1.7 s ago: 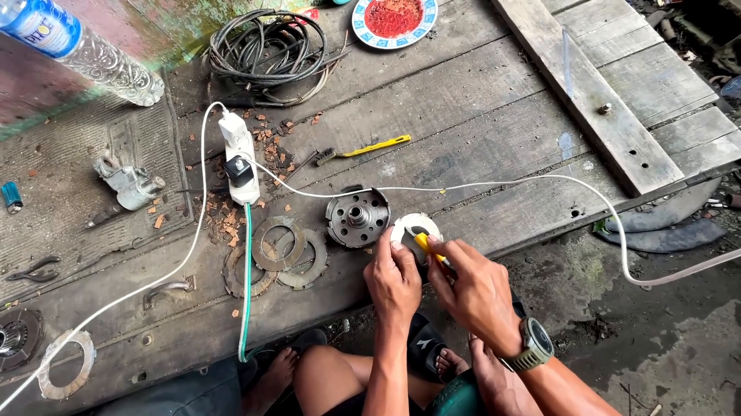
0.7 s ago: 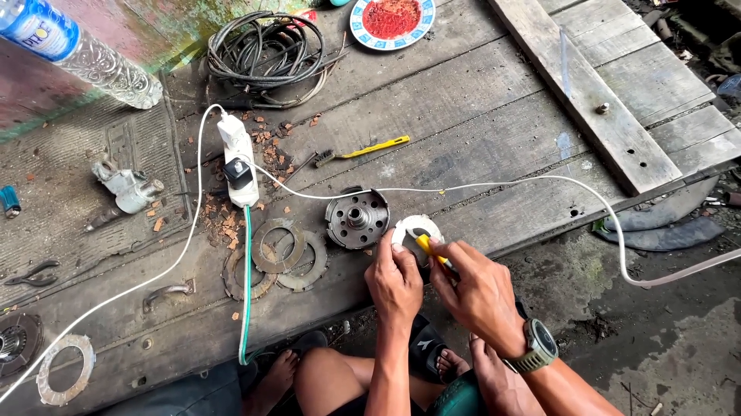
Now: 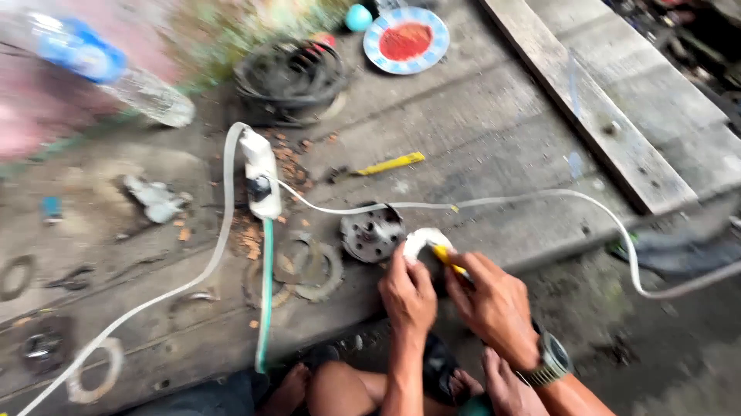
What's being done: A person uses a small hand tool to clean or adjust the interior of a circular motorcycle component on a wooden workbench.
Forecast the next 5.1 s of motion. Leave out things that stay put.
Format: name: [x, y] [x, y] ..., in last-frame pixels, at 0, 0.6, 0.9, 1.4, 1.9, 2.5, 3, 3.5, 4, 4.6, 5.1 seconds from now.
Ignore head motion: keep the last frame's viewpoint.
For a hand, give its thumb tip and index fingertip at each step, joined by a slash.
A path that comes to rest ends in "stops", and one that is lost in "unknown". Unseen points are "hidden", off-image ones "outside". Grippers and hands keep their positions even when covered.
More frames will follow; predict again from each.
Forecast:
silver ring-shaped clutch plate: [428, 250] [428, 247] [426, 247] [424, 250] [424, 247] [419, 253] [419, 255] [416, 251] [414, 255] [410, 236] [424, 252]
yellow utility knife with black grip: [449, 260] [441, 269] [442, 268] [442, 273] [441, 270] [450, 262] [448, 262] [441, 264] [446, 259] [424, 250] [440, 267]
left hand: [410, 259]/[407, 241] [406, 256]/[408, 241] [407, 254]/[409, 243] [408, 254]/[409, 244] [403, 251]/[410, 246] [402, 256]/[406, 246] [402, 256]/[408, 242] [401, 256]/[409, 237] [396, 257]/[406, 231] [383, 245]/[392, 222] [395, 257]/[408, 234]
right hand: [450, 273]/[445, 256] [438, 272]/[438, 264] [440, 273]/[437, 261] [438, 278]/[433, 261] [436, 280]/[432, 259] [445, 266]/[441, 249] [443, 266]/[440, 254] [439, 273]/[432, 246] [441, 267]/[435, 241] [427, 272]/[426, 256] [441, 284]/[439, 270]

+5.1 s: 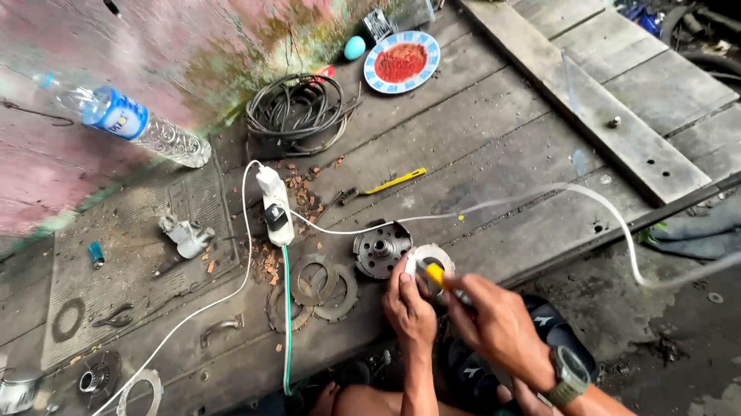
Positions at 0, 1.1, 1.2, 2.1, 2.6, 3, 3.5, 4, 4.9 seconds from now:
right hand: [449, 299]/[446, 285] [442, 302]/[440, 287] [443, 300]/[441, 285] [442, 301]/[441, 287] [440, 297]/[441, 287] [449, 290]/[449, 280] [449, 290]/[448, 279] [444, 290]/[446, 281] [447, 283]/[451, 277]

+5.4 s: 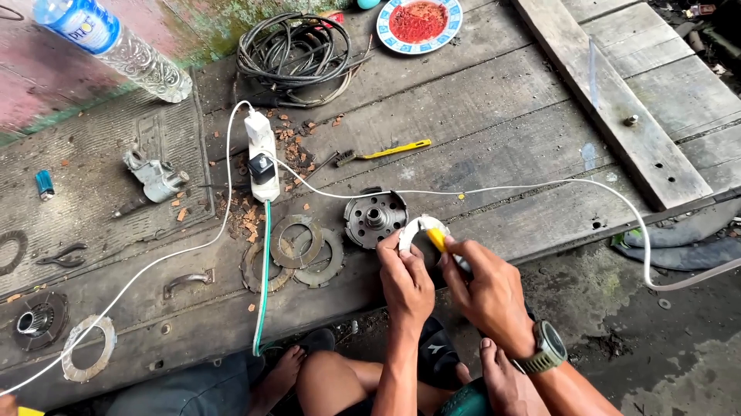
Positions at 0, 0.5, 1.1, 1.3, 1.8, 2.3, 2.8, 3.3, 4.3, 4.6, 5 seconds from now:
yellow utility knife with black grip: [446, 246] [444, 247] [433, 261] [433, 257] [438, 257] [439, 258] [441, 256] [435, 264] [444, 253] [447, 246] [450, 244]
left hand: [405, 252]/[405, 235] [404, 251]/[407, 236] [402, 250]/[405, 233] [402, 252]/[405, 234] [403, 252]/[404, 234] [402, 253]/[404, 234] [402, 250]/[403, 234] [402, 252]/[404, 235] [403, 238]/[410, 226] [405, 235]/[410, 221] [404, 242]/[408, 226]
right hand: [444, 260]/[447, 251] [444, 262]/[447, 253] [435, 277]/[435, 264] [435, 273]/[437, 262] [439, 271]/[442, 264] [440, 275]/[440, 262] [443, 271]/[444, 261] [439, 273]/[440, 262] [444, 261]/[446, 253] [446, 249]/[447, 239] [451, 249]/[451, 236]

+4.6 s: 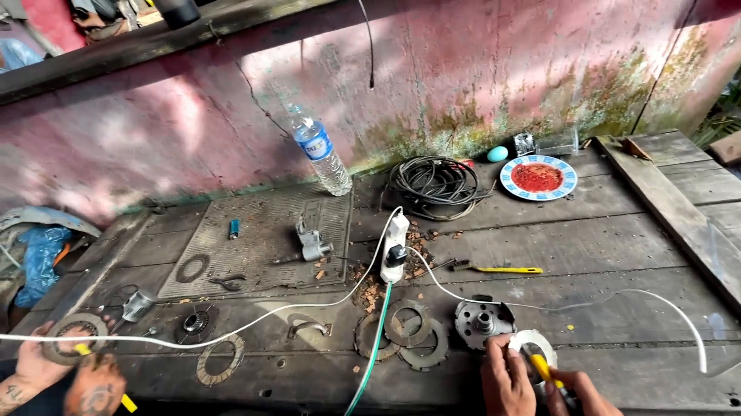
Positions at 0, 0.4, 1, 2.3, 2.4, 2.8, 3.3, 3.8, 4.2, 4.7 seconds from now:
silver ring-shaped clutch plate: [531, 352] [529, 354] [503, 326] [553, 332] [555, 340] [545, 346] [537, 354] [536, 356] [539, 360] [529, 353]
yellow utility knife with black grip: [550, 378] [552, 378] [561, 372] [578, 374] [578, 372] [574, 370] [579, 377] [576, 372] [578, 369] [547, 379]
left hand: [510, 351]/[516, 340] [510, 356]/[516, 342] [502, 348]/[498, 320] [535, 346]/[540, 334] [535, 349]/[539, 330] [529, 349]/[531, 334] [521, 342]/[519, 351] [511, 346]/[521, 346] [519, 346]/[529, 331] [502, 346]/[514, 333]
right hand: [549, 381]/[551, 371] [553, 384]/[555, 370] [561, 377]/[565, 364] [578, 383]/[584, 365] [575, 382]/[585, 364] [571, 382]/[576, 360] [578, 386]/[582, 367] [579, 382]/[583, 364] [576, 382]/[581, 361] [548, 397]/[547, 375]

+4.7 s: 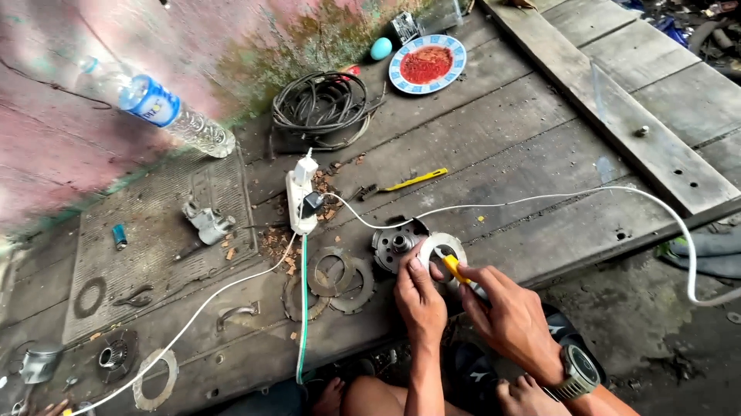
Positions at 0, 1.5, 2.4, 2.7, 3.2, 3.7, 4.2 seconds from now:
right hand: [466, 292]/[461, 272] [465, 276]/[466, 267] [461, 292]/[459, 277] [463, 287]/[461, 277] [462, 286]/[461, 276] [464, 284]/[463, 278] [468, 281]/[470, 273]

